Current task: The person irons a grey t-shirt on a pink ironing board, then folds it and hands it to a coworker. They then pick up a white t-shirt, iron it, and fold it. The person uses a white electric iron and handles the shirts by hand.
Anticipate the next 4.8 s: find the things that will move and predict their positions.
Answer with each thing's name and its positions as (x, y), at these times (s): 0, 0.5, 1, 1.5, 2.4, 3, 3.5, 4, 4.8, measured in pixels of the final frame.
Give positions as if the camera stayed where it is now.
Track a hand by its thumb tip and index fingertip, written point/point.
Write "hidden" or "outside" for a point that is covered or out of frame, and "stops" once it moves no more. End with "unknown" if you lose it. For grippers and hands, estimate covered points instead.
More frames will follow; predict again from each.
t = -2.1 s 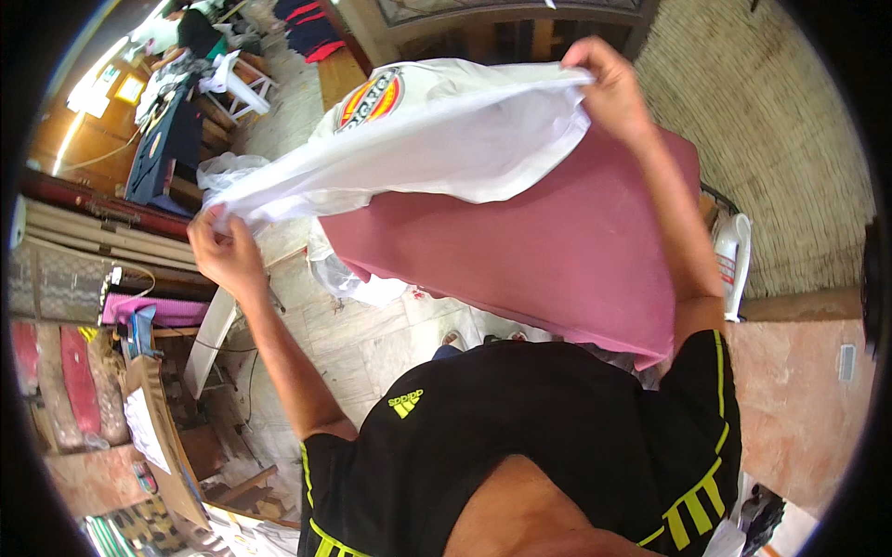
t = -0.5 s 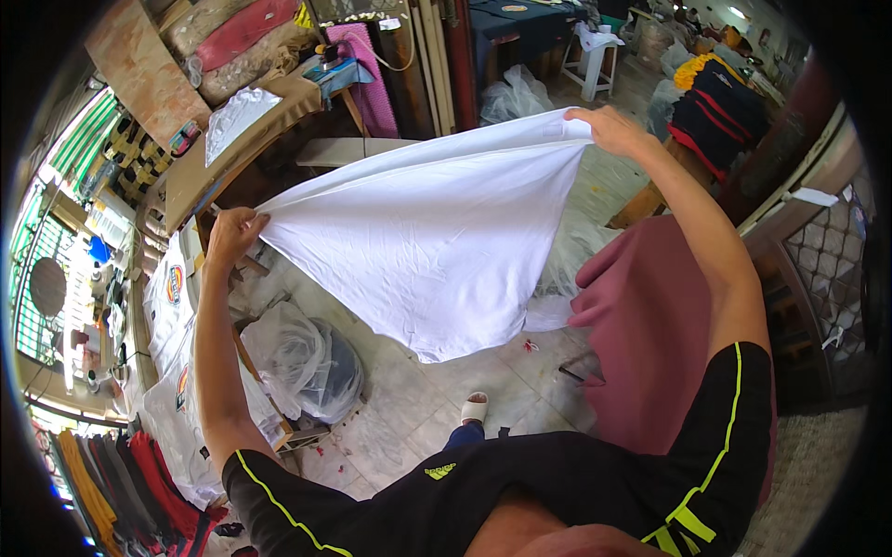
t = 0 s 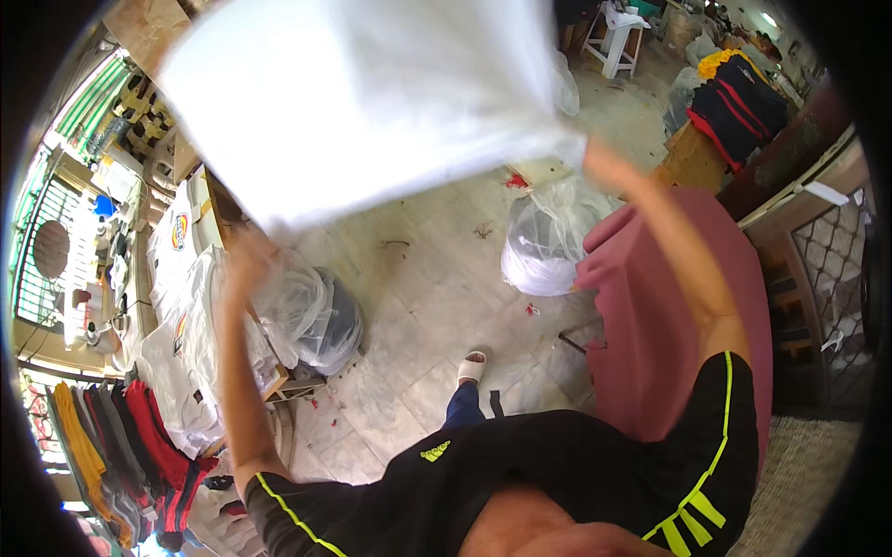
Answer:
white sleeveless Dickies t-shirt: (362, 104) (495, 247) (516, 89) (726, 354) (669, 376) (676, 391) (671, 406) (669, 408) (674, 377)
left hand: (230, 245)/(224, 242) (265, 211)/(254, 212) (299, 4)/outside (710, 501)/(761, 508) (649, 502)/(661, 505) (639, 530)/(650, 535) (752, 465)/(748, 485) (758, 473)/(756, 478) (649, 512)/(678, 503)
right hand: (604, 106)/(599, 99) (673, 178)/(674, 174) (763, 63)/(763, 61) unknown

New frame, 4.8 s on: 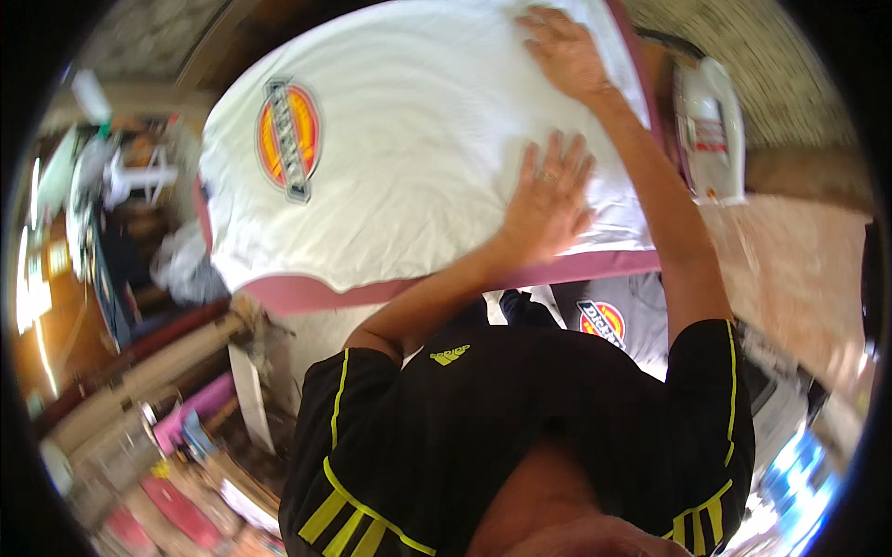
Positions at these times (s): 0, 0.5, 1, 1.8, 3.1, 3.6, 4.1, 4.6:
white sleeveless Dickies t-shirt: (418, 146) (418, 146) (417, 109) (435, 149) stops
left hand: (594, 215)/(589, 160) (336, 253)/(303, 241) (236, 237)/(222, 241) (314, 180)/(285, 153) (339, 117)/(323, 98) (393, 281)/(389, 264) (448, 145)/(437, 110) outside
right hand: (529, 41)/(520, 20) (528, 22)/outside (551, 20)/outside (555, 31)/outside (444, 132)/(437, 89) (520, 98)/(529, 59) (530, 84)/(532, 40) (590, 158)/(605, 123)

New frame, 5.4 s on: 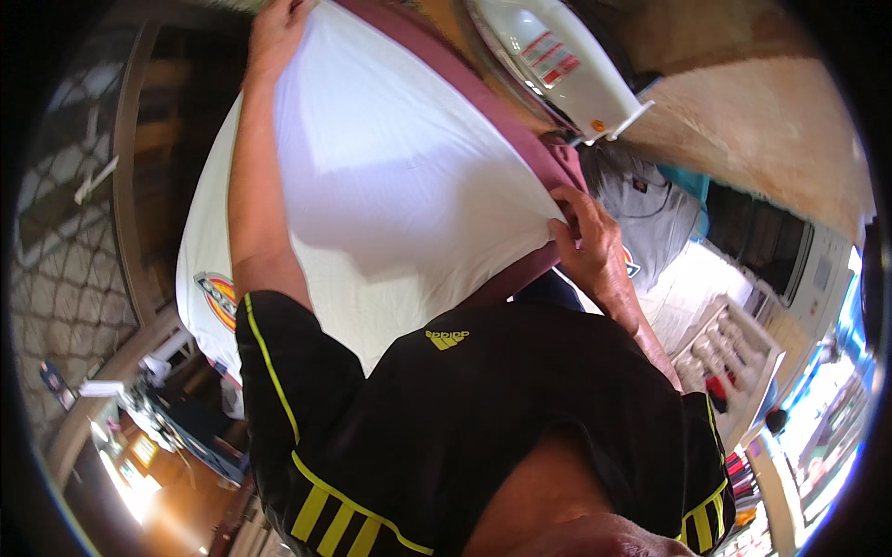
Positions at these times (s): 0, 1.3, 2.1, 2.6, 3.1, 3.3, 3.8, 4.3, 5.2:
white sleeveless Dickies t-shirt: (362, 209) (339, 232) stops
white electric iron: (557, 67) (557, 67) (557, 67) (557, 67) (557, 67) (545, 53) (490, 116) (319, 108) (351, 115)
left hand: (308, 6)/(300, 1) (270, 370)/(255, 383) (333, 364)/(305, 360) (287, 338)/(254, 342) (488, 282)/(477, 229) (541, 284)/(548, 231) (481, 296)/(471, 259) (455, 328)/(436, 294) (627, 252)/(628, 208)
right hand: (560, 222)/(560, 192) (434, 152)/(402, 118) (354, 290)/(314, 271) (361, 276)/(324, 251) (536, 179)/(522, 143) (581, 52)/(595, 25) (482, 97)/(486, 54) (277, 109)/(282, 69) (289, 120)/(302, 81)

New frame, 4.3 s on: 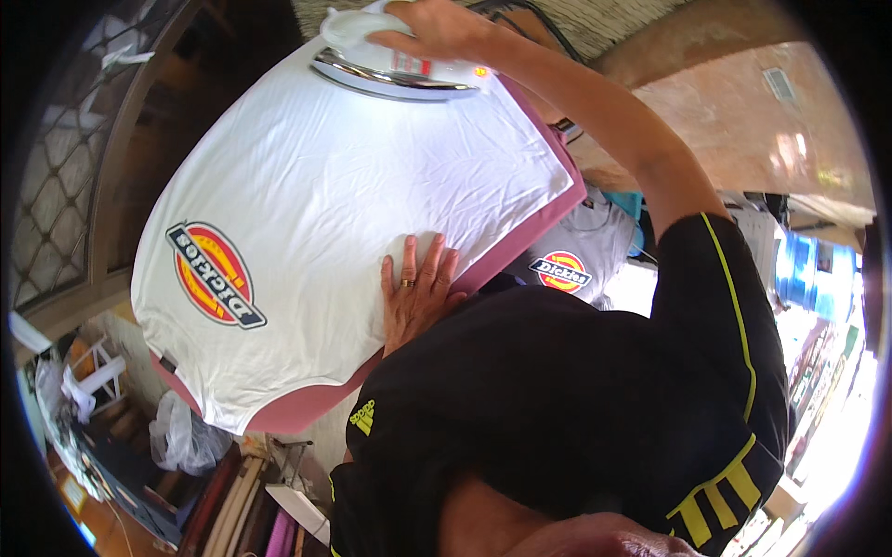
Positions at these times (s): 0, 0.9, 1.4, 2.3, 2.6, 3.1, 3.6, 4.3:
white electric iron: (397, 61) (427, 72) (323, 84) (287, 116) (380, 136) (354, 58) (379, 93) (388, 41)
left hand: (462, 297)/(453, 252) (616, 199)/(615, 165) (441, 260)/(382, 229) (258, 272)/(215, 273) (258, 277)/(214, 278) (272, 232)/(231, 213) (280, 127)/(243, 111) (309, 132)/(268, 111)
right hand: (377, 42)/(384, 20) (396, 47)/(400, 34) (284, 72)/(295, 51) (252, 120)/(269, 92) (379, 126)/(377, 100) (326, 47)/(339, 50) (356, 92)/(376, 87) (364, 8)/(379, 2)

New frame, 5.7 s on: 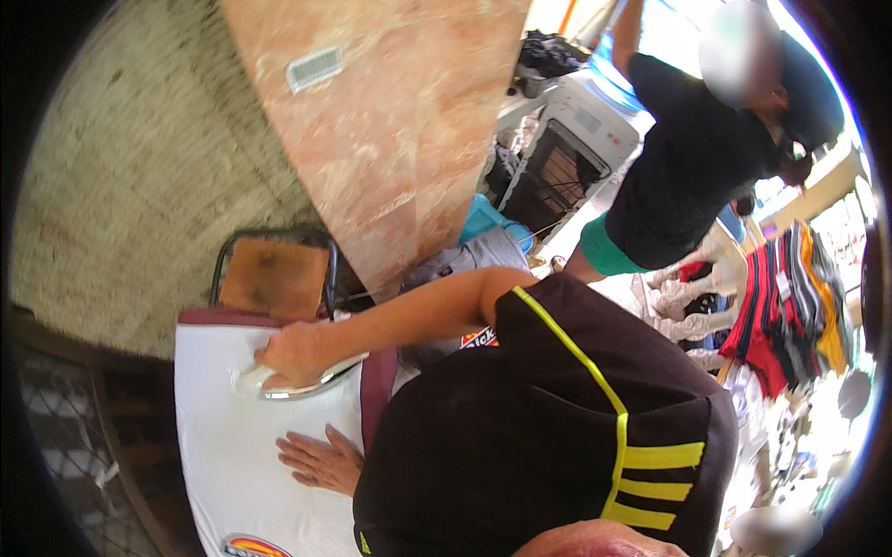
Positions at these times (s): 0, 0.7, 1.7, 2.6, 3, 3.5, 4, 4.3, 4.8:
white electric iron: (300, 376) (298, 379) (291, 377) (293, 366) (267, 390) (212, 428) (229, 477) (219, 477) (219, 402)
left hand: (324, 429)/(285, 437) (317, 428)/(286, 430) (310, 421)/(280, 424) (309, 424)/(277, 425) (335, 424)/(297, 431) (330, 442)/(294, 460) unknown
right hand: (270, 389)/(272, 363) (268, 391)/(276, 365) (257, 387)/(263, 361) (251, 388)/(253, 366) (246, 401)/(243, 375) (184, 441)/(184, 418) (212, 490)/(202, 467) (205, 498)/(200, 475) (198, 411)/(192, 390)

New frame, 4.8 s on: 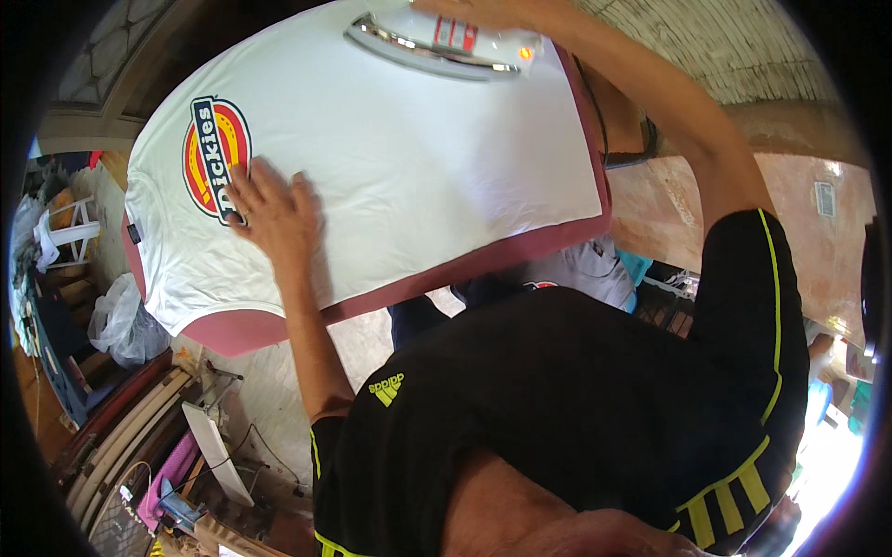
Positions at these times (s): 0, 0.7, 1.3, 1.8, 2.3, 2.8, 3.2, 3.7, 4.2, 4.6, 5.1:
white electric iron: (443, 36) (518, 60) (532, 68) (486, 131) (536, 130) (555, 185) (539, 111) (491, 20) (522, 183) (514, 202) (363, 62)
left hand: (305, 172)/(259, 155) (354, 156)/(293, 139) unknown
right hand: (426, 10)/outside (509, 42)/(520, 24) (533, 26)/(546, 15) (474, 102)/(471, 93) (499, 104)/(523, 99) (516, 159)/(537, 156) (528, 90)/(551, 79) outside (535, 188)/(535, 152) (527, 212)/(520, 171) (328, 48)/(344, 26)

